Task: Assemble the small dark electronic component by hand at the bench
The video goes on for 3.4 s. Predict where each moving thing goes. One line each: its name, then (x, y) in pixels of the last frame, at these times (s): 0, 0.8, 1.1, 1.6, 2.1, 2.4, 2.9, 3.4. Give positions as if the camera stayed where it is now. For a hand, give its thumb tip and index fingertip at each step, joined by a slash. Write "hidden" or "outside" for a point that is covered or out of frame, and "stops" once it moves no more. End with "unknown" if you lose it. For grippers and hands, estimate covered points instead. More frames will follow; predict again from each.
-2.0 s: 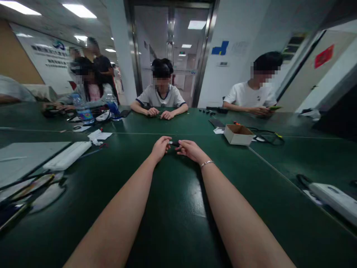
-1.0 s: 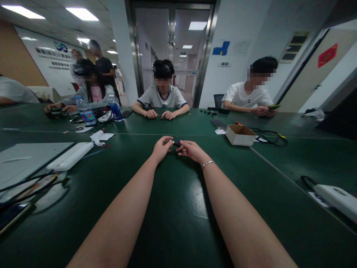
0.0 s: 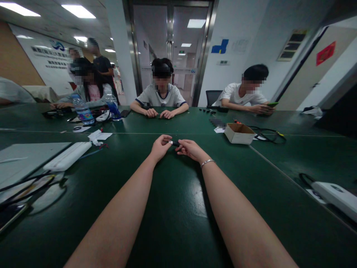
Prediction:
left hand: (171, 143)/(171, 139) (171, 143)/(172, 139) (171, 143)/(171, 139) (171, 143)/(171, 139) (171, 143)/(171, 139) (173, 138)/(170, 143) (171, 140)/(172, 136) (168, 134)/(169, 133)
right hand: (178, 141)/(179, 145) (178, 141)/(177, 139) (177, 143)/(177, 139) (177, 142)/(177, 140) (177, 145)/(177, 139) (176, 146)/(176, 142) (178, 137)/(174, 144) (170, 138)/(168, 139)

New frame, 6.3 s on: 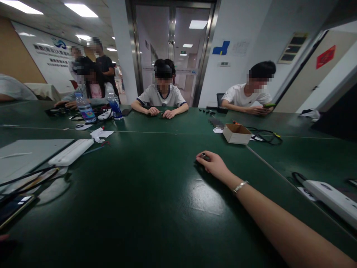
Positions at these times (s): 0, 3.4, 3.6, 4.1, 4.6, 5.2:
small black electronic component with metal tip: (202, 156) (177, 142) stops
right hand: (197, 158)/(197, 158) (175, 146)/(174, 144) (175, 145)/(174, 143) (174, 147)/(174, 145) (179, 145)/(179, 140) (179, 144)/(179, 139)

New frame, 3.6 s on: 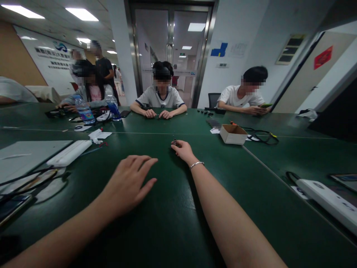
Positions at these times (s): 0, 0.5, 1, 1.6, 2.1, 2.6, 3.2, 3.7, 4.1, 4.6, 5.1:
left hand: (150, 176)/(153, 158) (172, 144)/(175, 142) (169, 144)/(170, 142) (169, 141)/(168, 146) (169, 141)/(167, 149) (170, 142)/(168, 140) (169, 143)/(170, 141) stops
right hand: (171, 146)/(171, 144) (171, 148)/(171, 146) (175, 146)/(175, 141) (176, 145)/(175, 139) (175, 144)/(175, 141) (175, 140)/(177, 144) (174, 142)/(175, 144) stops

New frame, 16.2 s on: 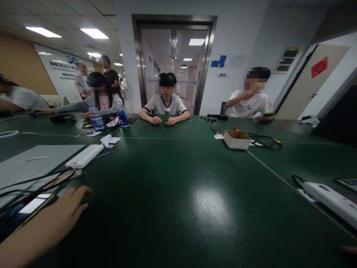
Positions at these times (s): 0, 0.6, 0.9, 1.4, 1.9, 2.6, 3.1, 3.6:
small black electronic component with metal tip: hidden (169, 153) (171, 151) (171, 151) (172, 149) (175, 149) stops
left hand: (85, 202)/(90, 195) (174, 156)/(172, 156) (178, 153)/(174, 153) (177, 152)/(177, 152) (176, 151)/(177, 150) (177, 150)/(175, 149) (176, 148)/(174, 150) (175, 146)/(173, 154)

